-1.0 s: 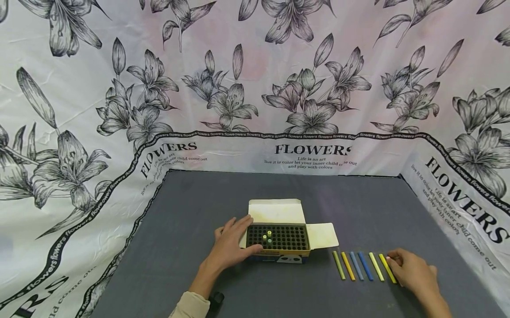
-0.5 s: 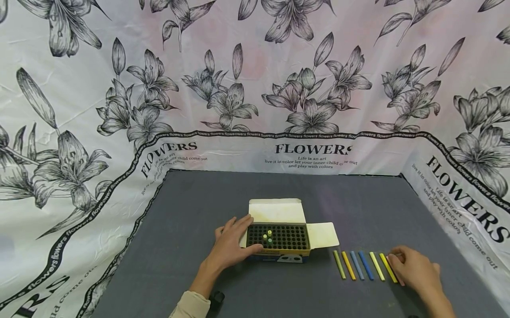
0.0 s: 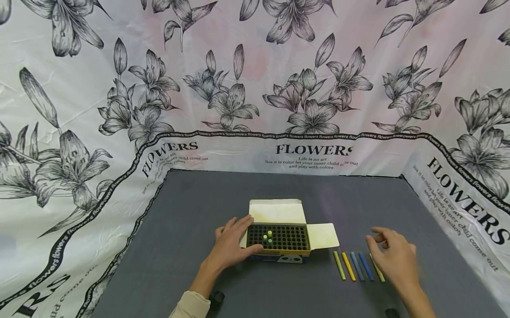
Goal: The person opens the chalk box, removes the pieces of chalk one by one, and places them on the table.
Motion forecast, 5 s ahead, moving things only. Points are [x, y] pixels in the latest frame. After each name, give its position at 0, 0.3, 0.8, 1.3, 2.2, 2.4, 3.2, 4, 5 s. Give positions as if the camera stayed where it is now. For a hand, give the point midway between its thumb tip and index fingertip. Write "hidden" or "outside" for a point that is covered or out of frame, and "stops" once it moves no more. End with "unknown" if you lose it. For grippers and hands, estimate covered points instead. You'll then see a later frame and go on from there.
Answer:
green chalk stick: [270, 241] [270, 241] [270, 241] [270, 241] [271, 241] [271, 239] [288, 231] [329, 230] [404, 258]
right hand: [370, 232] [344, 231] [300, 231] [279, 237] [273, 240] [274, 237] [295, 226] [337, 222] [402, 241]

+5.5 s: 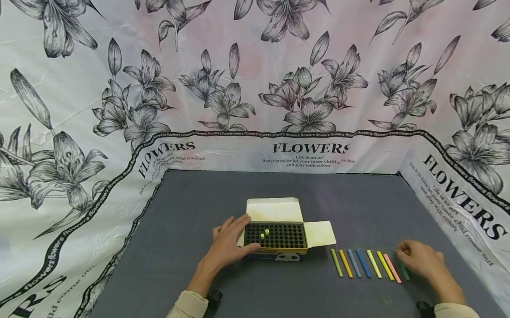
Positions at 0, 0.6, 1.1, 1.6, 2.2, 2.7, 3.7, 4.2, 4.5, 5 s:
yellow chalk stick: [267, 232] [267, 232] [267, 232] [267, 232] [267, 232] [267, 232] [268, 229] [277, 223] [288, 220] [319, 219]
right hand: [397, 248] [392, 250] [389, 233] [349, 219] [293, 224] [274, 231] [271, 227] [283, 220] [295, 218] [326, 216]

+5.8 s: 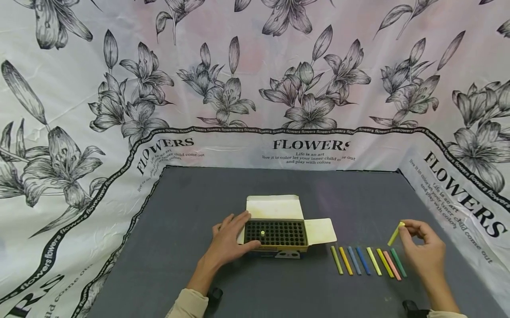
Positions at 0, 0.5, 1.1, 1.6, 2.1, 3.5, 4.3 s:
yellow chalk stick: [395, 234] [410, 255] [409, 264] stops
right hand: [403, 223] [410, 239] [402, 247] [400, 251] [402, 241] [289, 223] [266, 233]

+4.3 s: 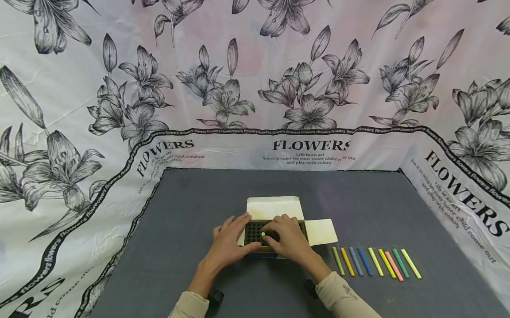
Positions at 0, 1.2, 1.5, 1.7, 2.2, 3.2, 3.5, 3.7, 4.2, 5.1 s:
pale yellow chalk stick: [263, 234] [264, 229] [268, 226] [276, 225] [298, 223] [359, 226] [397, 230] [412, 236] [418, 251] [417, 259]
right hand: [266, 234] [267, 226] [274, 220] [281, 217] [302, 213] [365, 215] [402, 217] [416, 222] [415, 238] [413, 248]

